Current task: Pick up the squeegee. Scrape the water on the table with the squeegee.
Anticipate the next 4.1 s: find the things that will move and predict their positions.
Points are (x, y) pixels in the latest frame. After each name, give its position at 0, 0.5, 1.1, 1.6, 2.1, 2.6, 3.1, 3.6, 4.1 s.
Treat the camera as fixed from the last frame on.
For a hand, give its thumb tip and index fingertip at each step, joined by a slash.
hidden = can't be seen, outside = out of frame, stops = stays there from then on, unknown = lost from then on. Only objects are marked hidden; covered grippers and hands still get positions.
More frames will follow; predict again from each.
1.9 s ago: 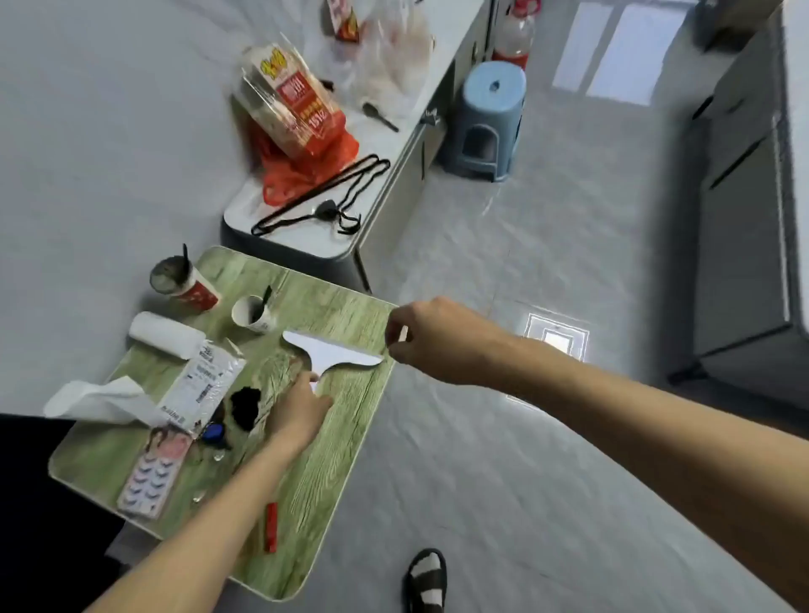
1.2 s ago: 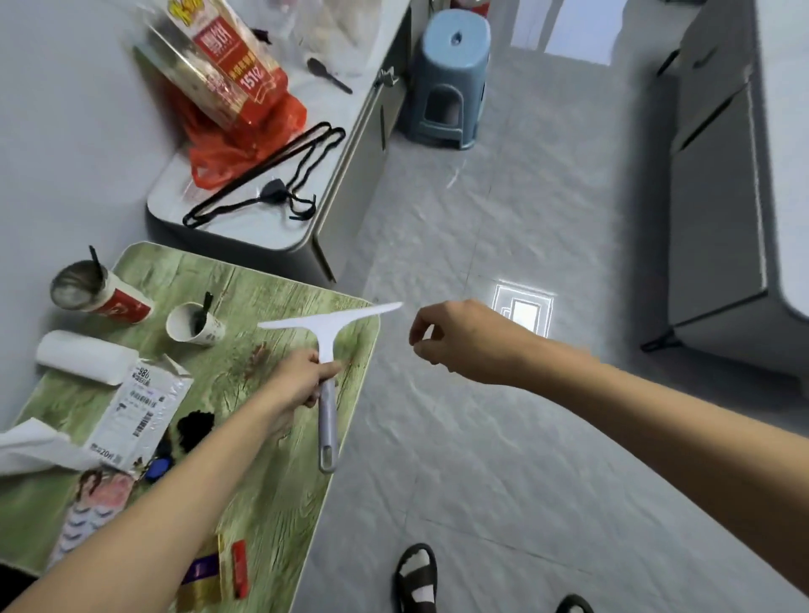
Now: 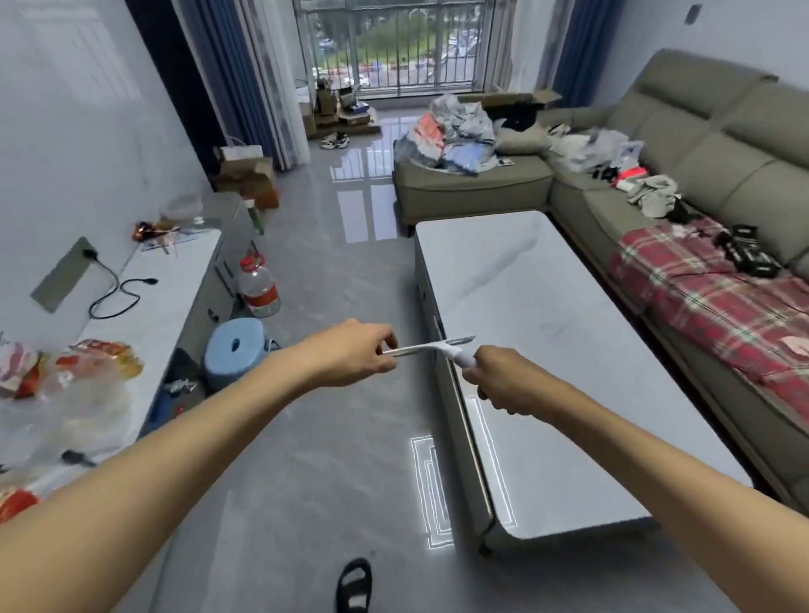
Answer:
white squeegee: (453, 350) (475, 211) (501, 150) (497, 165) (516, 201) (534, 199) (524, 215) (534, 220) (535, 203)
left hand: (395, 355)/(395, 345) (424, 207)/(424, 205) (467, 147)/(466, 149) (467, 162)/(467, 167) (479, 205)/(481, 199) (484, 230)/(487, 223) stops
right hand: (461, 356)/(457, 369) (474, 209)/(484, 231) (500, 148)/(498, 156) (500, 163)/(498, 171) (513, 204)/(511, 207) (531, 204)/(532, 204) (523, 218)/(524, 220) (528, 225)/(534, 226) (533, 207)/(533, 210)

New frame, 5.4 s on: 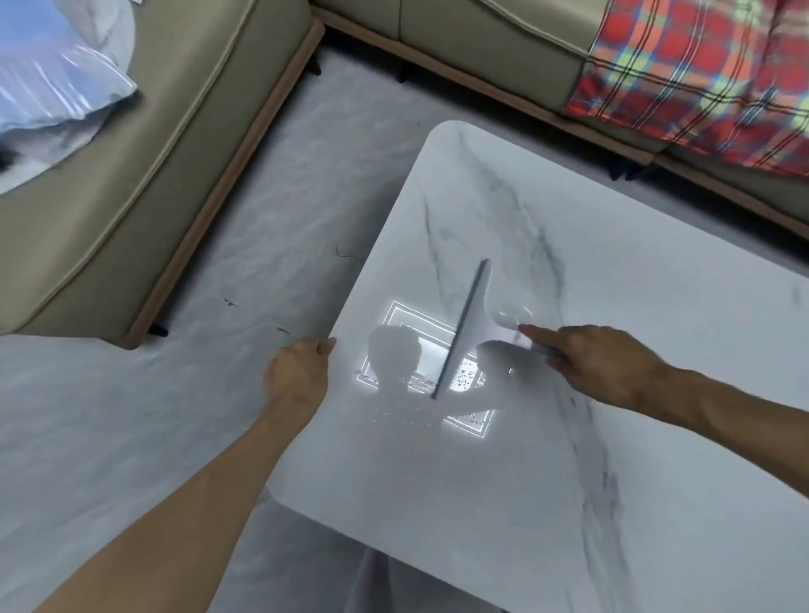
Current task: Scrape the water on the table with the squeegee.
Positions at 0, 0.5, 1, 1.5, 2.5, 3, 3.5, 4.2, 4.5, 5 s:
white squeegee: (485, 331) (373, 376) (331, 470) (402, 447) (402, 445) (446, 450) (317, 522) (463, 487) (301, 523) (536, 490)
left hand: (313, 336)/(315, 344) (301, 413)/(284, 378) (260, 474)/(270, 490) (273, 501)/(265, 478) (313, 493)/(314, 497) (333, 503)/(327, 481) (253, 523)/(255, 507) (303, 518)/(308, 499) (274, 533)/(257, 494) (405, 550)/(387, 497)
right hand: (544, 352)/(515, 320) (418, 380)/(391, 368) (376, 461)/(346, 449) (457, 447)/(428, 429) (463, 448)/(436, 428) (512, 462)/(486, 439) (372, 511)/(348, 492) (509, 500)/(482, 478) (350, 522)/(333, 508) (589, 500)/(559, 479)

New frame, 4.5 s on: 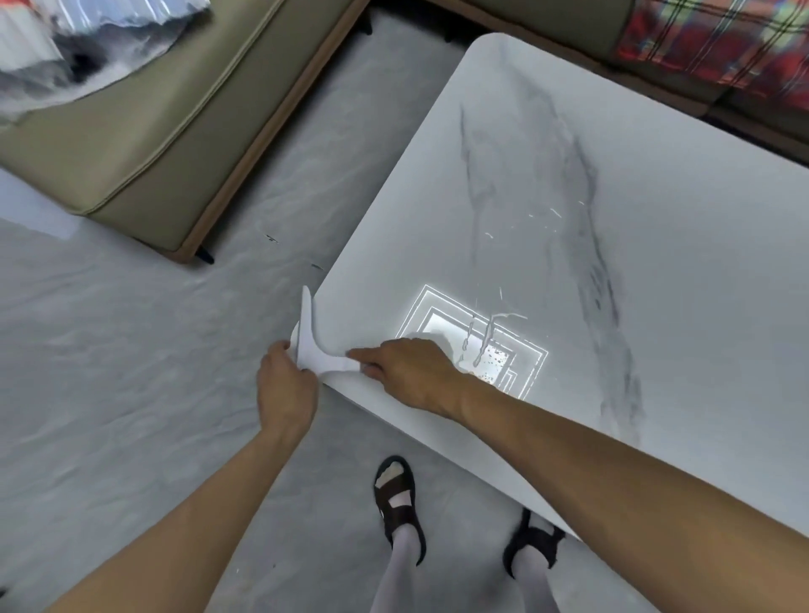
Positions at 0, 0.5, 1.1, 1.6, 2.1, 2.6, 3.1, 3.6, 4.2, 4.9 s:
white squeegee: (321, 363) (551, 355) (511, 415) (473, 459) (675, 411) (431, 436) (613, 406) (550, 431) (564, 334) (525, 276)
left hand: (296, 375)/(283, 345) (416, 411)/(402, 365) (409, 415)/(412, 403) (412, 418)/(407, 390) (474, 423)/(472, 389) (387, 419)/(376, 396) (473, 424)/(459, 383) (449, 405)/(437, 384) (447, 389)/(444, 370) (418, 259)/(422, 283)
right hand: (366, 367)/(351, 360) (605, 363)/(575, 346) (574, 410)/(544, 393) (523, 448)/(496, 437) (742, 402)/(715, 392) (477, 430)/(457, 423) (687, 410)/(654, 394) (605, 420)/(574, 408) (619, 326)/(593, 320) (566, 268)/(541, 264)

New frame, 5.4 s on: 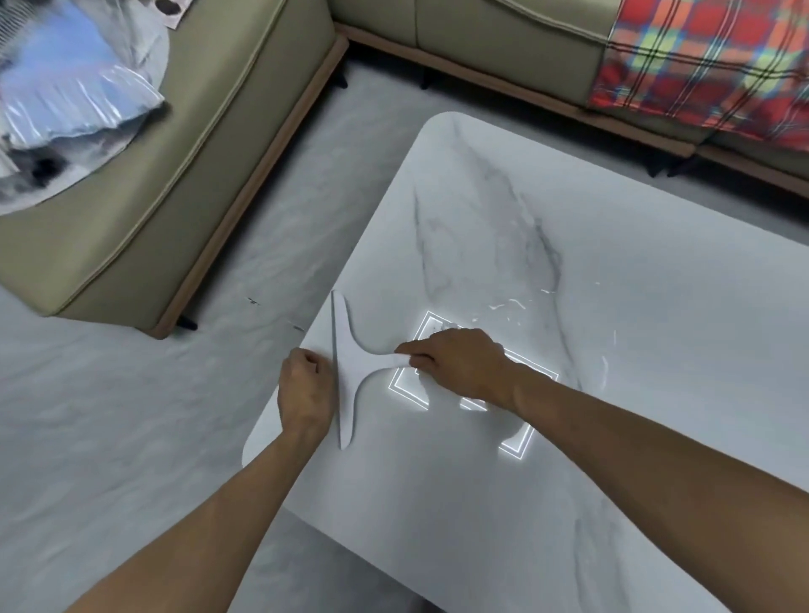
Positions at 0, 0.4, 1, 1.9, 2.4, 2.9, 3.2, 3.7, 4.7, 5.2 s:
white squeegee: (364, 364) (570, 359) (591, 193) (716, 306) (734, 251) outside outside outside outside outside
left hand: (314, 363)/(316, 368) (454, 377)/(448, 362) (490, 364)/(428, 292) (499, 361)/(440, 287) (567, 385)/(516, 304) (569, 384)/(526, 306) (575, 397)/(549, 359) (592, 413)/(565, 359) (606, 437)/(579, 398) (616, 457)/(563, 405)
right hand: (413, 353)/(394, 348) (637, 369)/(605, 355) (642, 221)/(623, 214) (795, 341)/(765, 310) (764, 296)/(751, 282) outside outside outside outside outside

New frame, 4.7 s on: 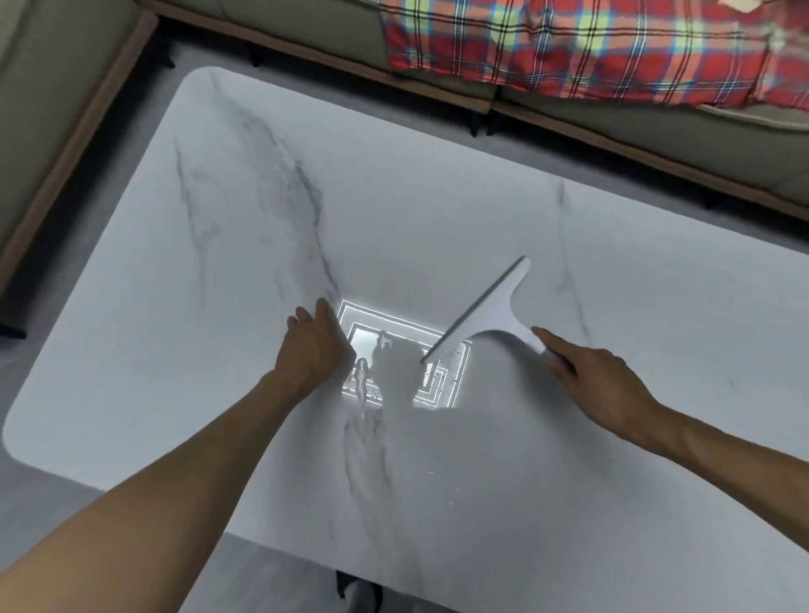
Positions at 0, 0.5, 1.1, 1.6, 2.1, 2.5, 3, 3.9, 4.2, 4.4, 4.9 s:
white squeegee: (501, 317) (527, 160) (480, 265) (514, 411) (398, 301) (466, 438) (250, 521) (205, 516) (245, 502) (366, 498) (531, 483)
left hand: (334, 335)/(323, 311) (362, 357)/(319, 322) (332, 344)/(305, 327) (284, 457)/(266, 416) (291, 465)/(265, 418) (278, 471)/(265, 447) (199, 530)/(191, 484) (172, 539)/(164, 507) (220, 542)/(201, 495) (289, 543)/(270, 485) (374, 586)/(366, 544)
right hand: (554, 355)/(536, 327) (540, 180)/(524, 177) (504, 301)/(500, 278) (529, 429)/(515, 425) (418, 339)/(417, 310) (522, 476)/(501, 441) (301, 518)/(286, 491) (255, 514)/(241, 493) (309, 507)/(293, 488) (430, 517)/(404, 492) (594, 492)/(566, 479)

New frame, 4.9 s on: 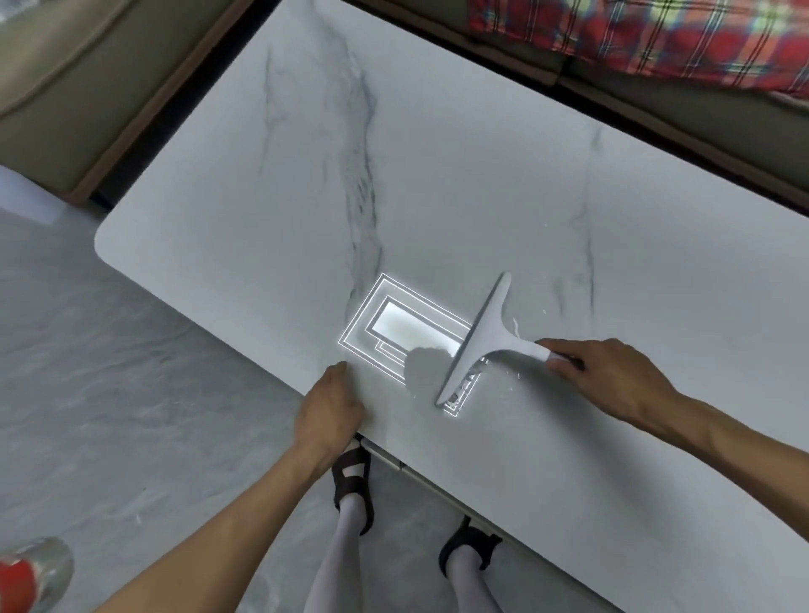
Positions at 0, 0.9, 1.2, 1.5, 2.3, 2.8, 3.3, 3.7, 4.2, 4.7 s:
white squeegee: (498, 340) (478, 395) (320, 398) (299, 365) (369, 426) (527, 445) (592, 475) (540, 495) (653, 503) (410, 455)
left hand: (345, 403)/(347, 376) (318, 388)/(321, 360) (255, 381)/(253, 364) (262, 386)/(255, 354) (321, 388)/(325, 358) (416, 449)/(424, 411) (450, 434)/(437, 408) (449, 437)/(436, 405) (469, 443)/(441, 406) (362, 405)/(341, 379)
right hand: (552, 353)/(530, 342) (526, 406)/(507, 391) (371, 393)/(355, 382) (349, 360)/(341, 354) (419, 433)/(405, 415) (588, 455)/(563, 438) (645, 489)/(613, 461) (606, 504)/(578, 480) (733, 522)/(692, 491) (452, 451)/(431, 435)

